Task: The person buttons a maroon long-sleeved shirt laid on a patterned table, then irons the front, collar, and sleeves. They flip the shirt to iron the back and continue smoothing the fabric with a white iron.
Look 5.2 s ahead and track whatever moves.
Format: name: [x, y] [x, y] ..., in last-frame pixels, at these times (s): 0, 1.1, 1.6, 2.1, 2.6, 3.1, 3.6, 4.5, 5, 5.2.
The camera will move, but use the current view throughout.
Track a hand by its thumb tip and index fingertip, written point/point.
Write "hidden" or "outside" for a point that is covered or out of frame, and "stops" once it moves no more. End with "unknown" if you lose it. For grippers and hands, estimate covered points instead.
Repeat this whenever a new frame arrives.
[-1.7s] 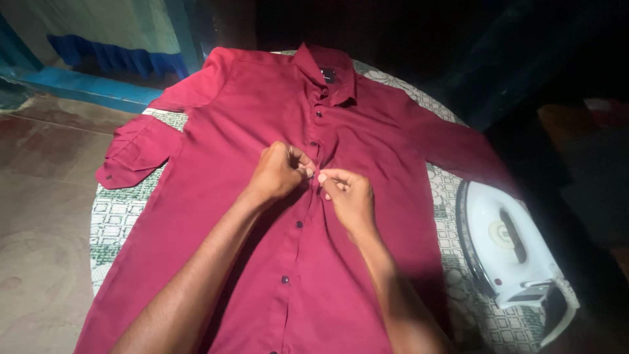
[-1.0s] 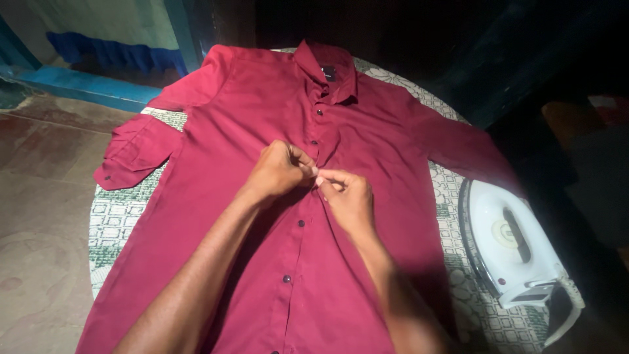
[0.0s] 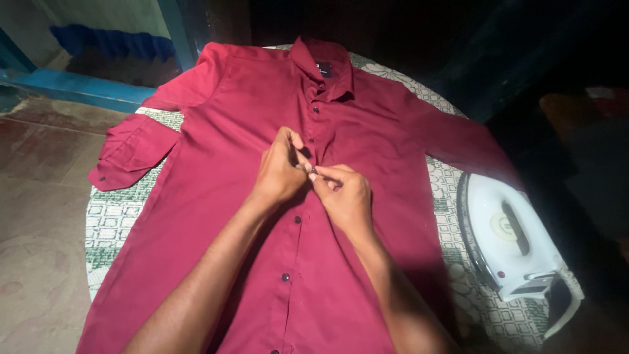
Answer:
maroon long-sleeved shirt: [302, 205] [308, 213] [305, 215] [307, 218] [308, 221] [306, 223] [307, 220] [310, 220] stops
left hand: [306, 164]/[296, 147] [284, 263]/[293, 252] [291, 257]/[294, 254] [310, 256]/[306, 255] [308, 258]/[310, 259] [305, 255]/[306, 254] [313, 265]/[309, 261] [301, 259]/[302, 235] [311, 257]/[308, 242] [299, 261]/[301, 241]
right hand: [316, 178]/[317, 166] [313, 258]/[312, 254] [311, 261]/[317, 257] [325, 269]/[327, 233] [325, 266]/[332, 228] [327, 264]/[333, 232] [319, 268]/[333, 229] [318, 269]/[319, 252] [321, 266]/[314, 253] [321, 272]/[320, 254]

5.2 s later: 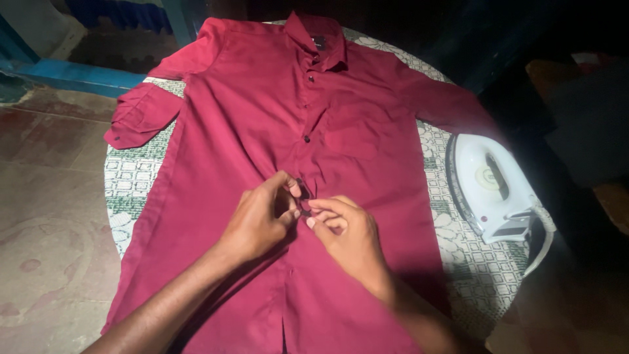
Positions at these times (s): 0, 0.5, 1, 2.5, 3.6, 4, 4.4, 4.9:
maroon long-sleeved shirt: [302, 177] [303, 176] [298, 173] [302, 182] [292, 189] [286, 181] [291, 172] [295, 187]
white clothes iron: [490, 187] [490, 187] [490, 187] [492, 211] stops
left hand: [291, 212]/[292, 193] [284, 268]/[289, 257] [288, 246]/[301, 249] [323, 157]/[324, 129] [304, 32]/[303, 21] [301, 74]/[288, 45] [220, 118]/[222, 77] [176, 112]/[176, 93]
right hand: [311, 221]/[310, 206] [311, 268]/[306, 258] [313, 246]/[299, 240] [478, 174]/[488, 182] [315, 52]/[313, 31] [355, 82]/[369, 63] [394, 132]/[398, 108] [417, 167]/[413, 153]

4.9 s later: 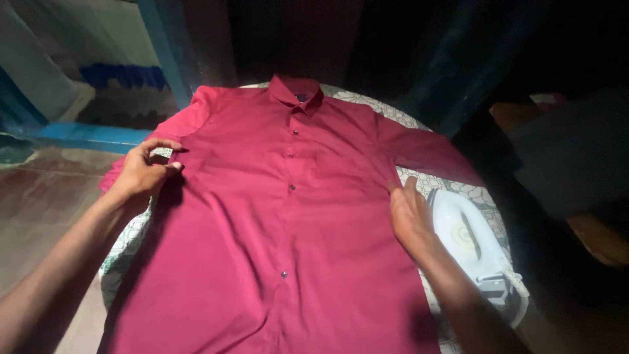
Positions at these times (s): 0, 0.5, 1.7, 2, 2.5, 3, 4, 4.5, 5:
maroon long-sleeved shirt: [289, 226] [299, 225] [293, 226] [295, 228] [297, 225] [302, 225] [289, 231] stops
white clothes iron: [470, 246] [470, 246] [470, 246] [470, 246] [470, 246] [470, 246] [460, 202] [365, 164] [359, 179]
left hand: [179, 166]/[180, 150] [183, 201]/[190, 194] [230, 112]/[223, 88] [284, 123]/[279, 102] [279, 126]/[285, 117] [288, 128]/[292, 119] [303, 216]/[305, 174] [295, 209]/[299, 203] [299, 203]/[304, 176]
right hand: [400, 199]/[395, 186] [419, 217]/[420, 220] [380, 119]/[382, 111] [334, 133]/[334, 122] [336, 114]/[318, 101] [320, 123]/[321, 95] [470, 187]/[487, 152] [372, 142]/[370, 129] [356, 155]/[361, 139]

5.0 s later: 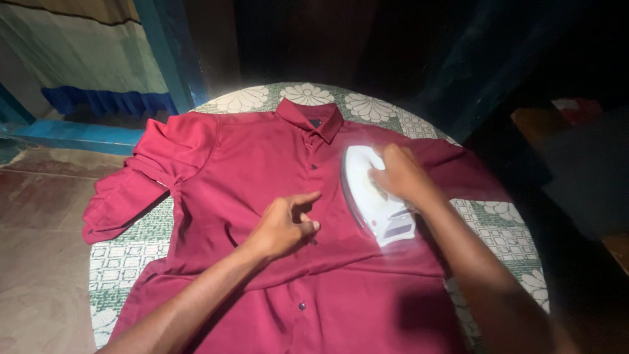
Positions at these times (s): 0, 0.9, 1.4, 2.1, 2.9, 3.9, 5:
white clothes iron: [376, 195] [357, 198] [372, 175] [364, 156] [362, 148] [367, 145] [383, 149]
left hand: [314, 224]/[318, 193] [307, 223]/[305, 212] [339, 156]/[339, 136] [333, 121]/[329, 106] [318, 133]/[334, 109] [320, 131]/[332, 107] [329, 133]/[339, 114]
right hand: [374, 169]/[379, 151] [357, 168]/[363, 156] [374, 148]/[385, 138] [365, 134]/[371, 116] [360, 132]/[356, 119] [370, 115]/[379, 105] [377, 121]/[373, 110]

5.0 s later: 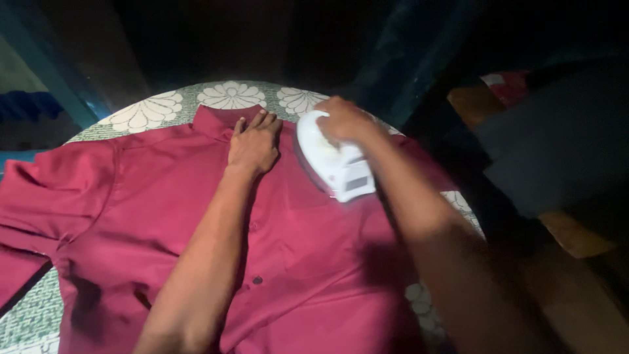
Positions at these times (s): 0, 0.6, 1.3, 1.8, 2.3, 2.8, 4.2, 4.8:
maroon long-sleeved shirt: [260, 273] [258, 269] [267, 273] [270, 273] [267, 268] [271, 272] [279, 271] [278, 273]
white clothes iron: [332, 157] [341, 168] [334, 173] [327, 169] [230, 187] [219, 190] [191, 178] [194, 207]
left hand: [270, 141]/[278, 118] [294, 187]/[287, 157] [269, 203]/[273, 177] [225, 179]/[230, 162] [132, 176]/[122, 149] [125, 152]/[106, 152] [102, 149]/[90, 154] [101, 152]/[88, 149]
right hand: [320, 124]/[315, 111] [331, 138]/[329, 119] [325, 154]/[311, 134] [310, 139]/[304, 116] [210, 149]/[214, 140] [197, 156]/[197, 136] [164, 146]/[155, 125] [161, 173]/[158, 149]

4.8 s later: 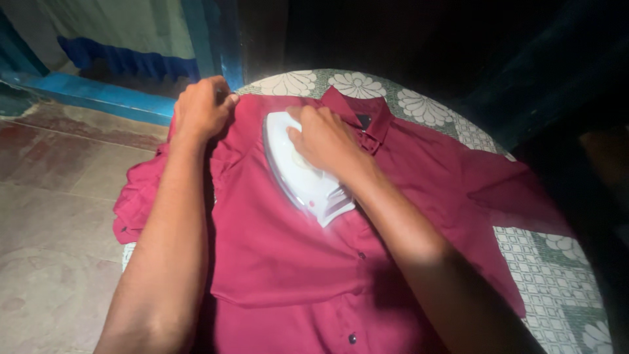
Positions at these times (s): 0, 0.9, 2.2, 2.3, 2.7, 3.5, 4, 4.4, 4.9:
white clothes iron: [305, 169] [294, 197] [322, 177] [323, 166] [327, 149] [313, 142] [303, 124] [299, 140] [328, 176]
left hand: [238, 97]/[227, 92] [221, 93]/[206, 95] [275, 125]/[283, 99] [273, 124]/[280, 102] [272, 124]/[275, 99] [251, 104]/[252, 100] [243, 99]/[240, 98] [244, 97]/[240, 98] [286, 116]/[287, 88]
right hand: [290, 130]/[290, 108] [275, 179]/[255, 153] [323, 131]/[325, 127] [324, 121]/[325, 124] [318, 107]/[318, 101] [299, 108]/[290, 91] [284, 86]/[280, 73] [281, 104]/[274, 89] [333, 128]/[343, 118]

